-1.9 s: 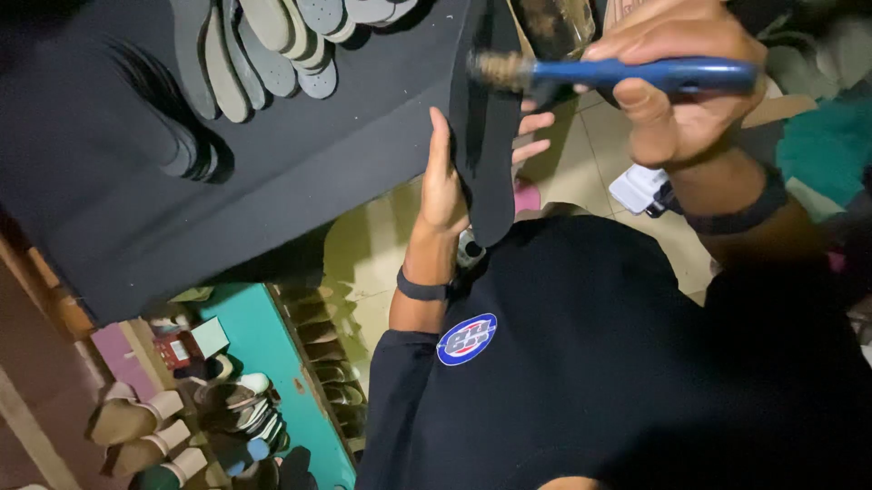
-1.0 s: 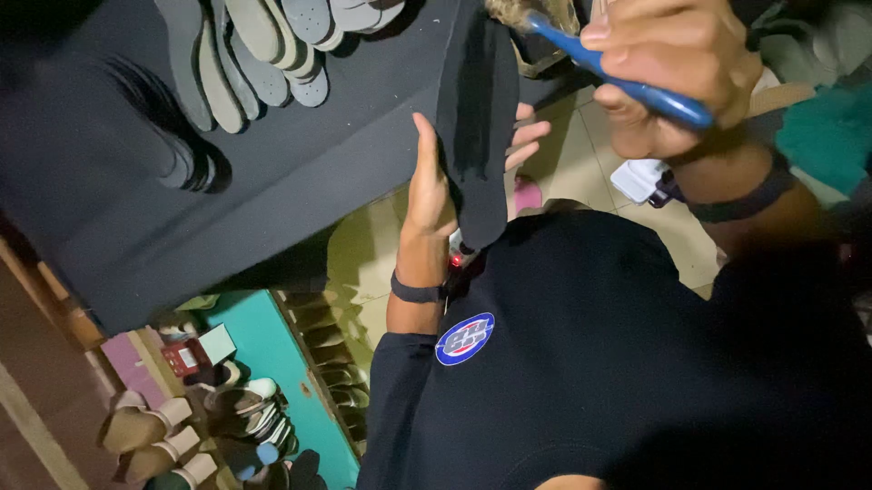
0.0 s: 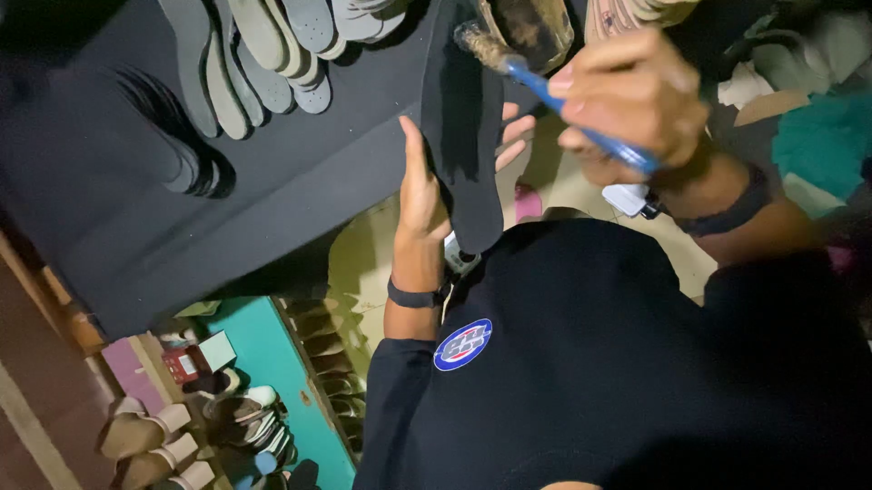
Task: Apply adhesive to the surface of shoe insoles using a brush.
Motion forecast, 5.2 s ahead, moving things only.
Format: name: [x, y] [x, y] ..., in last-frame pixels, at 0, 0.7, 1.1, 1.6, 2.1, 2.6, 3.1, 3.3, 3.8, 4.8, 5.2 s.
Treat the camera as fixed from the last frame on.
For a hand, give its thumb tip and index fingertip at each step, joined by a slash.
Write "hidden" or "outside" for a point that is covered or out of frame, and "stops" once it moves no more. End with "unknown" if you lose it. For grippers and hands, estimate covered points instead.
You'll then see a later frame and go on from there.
black insole: [462, 109] [463, 116] [451, 114] [480, 116] [474, 119] [493, 123] [471, 123] [477, 122] [479, 120] [458, 120] [467, 125]
blue-handled brush: [559, 99] [575, 104] [532, 182] [603, 111] [558, 112] [576, 94] [542, 138] [526, 108] [551, 101] [493, 189] [540, 182]
left hand: [398, 120]/[491, 91] [403, 128]/[491, 96] [390, 126]/[469, 83] [420, 122]/[512, 99] [416, 128]/[501, 101] [436, 126]/[517, 103] [412, 127]/[509, 113] [421, 127]/[503, 122] [413, 122]/[509, 113] [392, 122]/[484, 109] [400, 121]/[495, 108]
right hand: [552, 145]/[573, 108] [578, 131]/[584, 105] [523, 206]/[537, 190] [592, 132]/[604, 108] [552, 139]/[570, 115] [566, 133]/[585, 101] [540, 170]/[550, 140] [513, 145]/[532, 121] [539, 136]/[550, 106] [494, 222]/[497, 208] [536, 212]/[535, 192]

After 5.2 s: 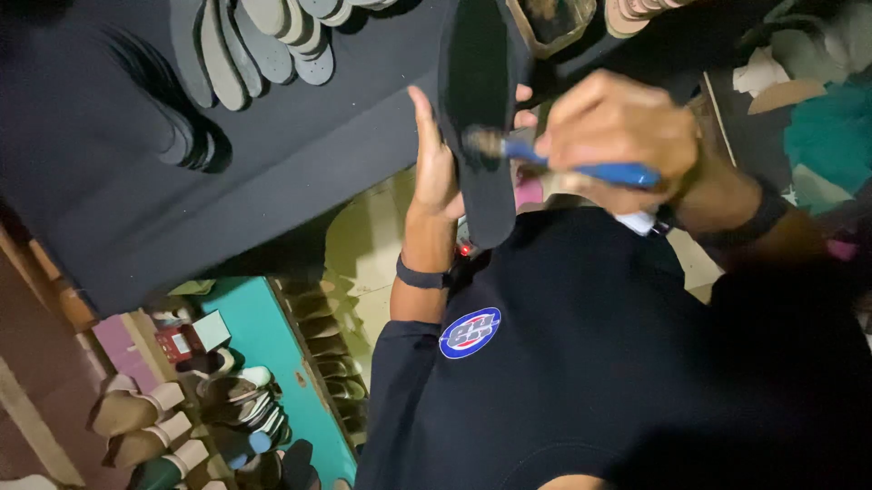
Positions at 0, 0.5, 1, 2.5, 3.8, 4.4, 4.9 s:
black insole: [480, 98] [478, 88] [483, 83] [489, 84] [499, 77] [512, 87] [501, 79]
blue-handled brush: [561, 158] [540, 112] [570, 158] [625, 121] [626, 127] [616, 147] [587, 199]
left hand: [408, 91]/[510, 80] [422, 89]/[505, 57] [430, 91]/[502, 46] [431, 85]/[521, 46] [437, 86]/[521, 38] [455, 86]/[538, 62] [441, 82]/[520, 56]
right hand: [554, 191]/[556, 169] [532, 135]/[546, 111] [567, 191]/[571, 161] [606, 169]/[605, 133] [615, 160]/[620, 116] [603, 179]/[602, 141] [580, 225]/[578, 197]

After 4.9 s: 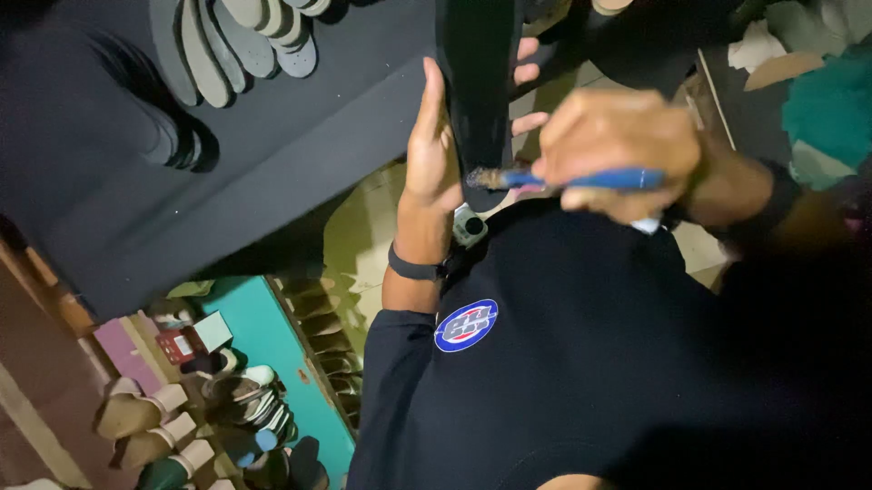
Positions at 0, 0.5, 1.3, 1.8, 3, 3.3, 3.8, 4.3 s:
black insole: [478, 61] [469, 60] [397, 64] [300, 94] [230, 137] [206, 151] [233, 137] [259, 131]
blue-handled brush: [565, 178] [546, 174] [466, 228] [352, 224] [273, 262] [308, 249] [316, 287] [337, 295]
left hand: [417, 66]/[496, 37] [410, 65]/[491, 31] [330, 58]/[416, 16] [236, 89]/[326, 52] [154, 122]/[233, 88] [133, 135]/[195, 111] [163, 126]/[237, 97] [196, 120]/[274, 88]
right hand: [560, 205]/[556, 176] [538, 208]/[548, 184] [471, 248]/[473, 238] [389, 258]/[369, 232] [315, 284]/[309, 262] [339, 277]/[341, 246] [342, 301]/[334, 275] [360, 311]/[356, 292]

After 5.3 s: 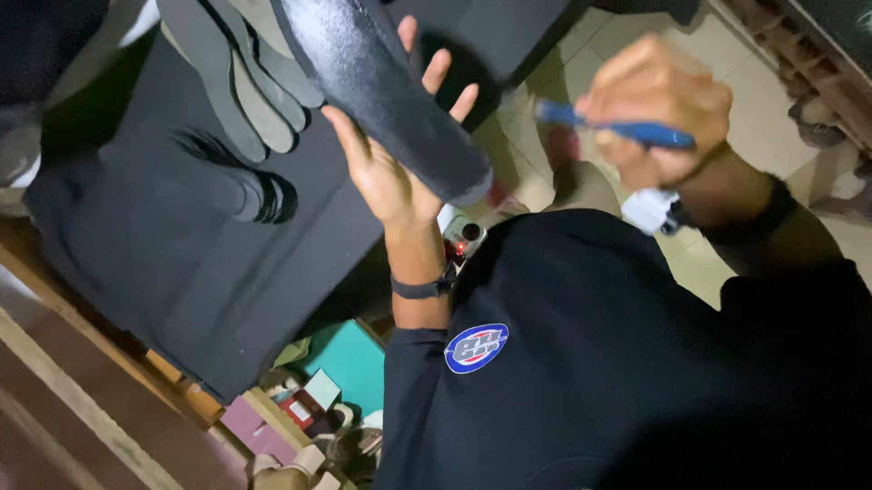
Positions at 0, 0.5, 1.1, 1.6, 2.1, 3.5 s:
black insole: [375, 82] [416, 37] outside outside outside outside
blue-handled brush: [597, 122] outside outside outside hidden hidden
left hand: [322, 111]/[366, 35] [379, 81]/[420, 10] [448, 8]/outside outside outside outside
right hand: [605, 126]/[598, 114] outside outside [758, 63]/[785, 21] outside outside

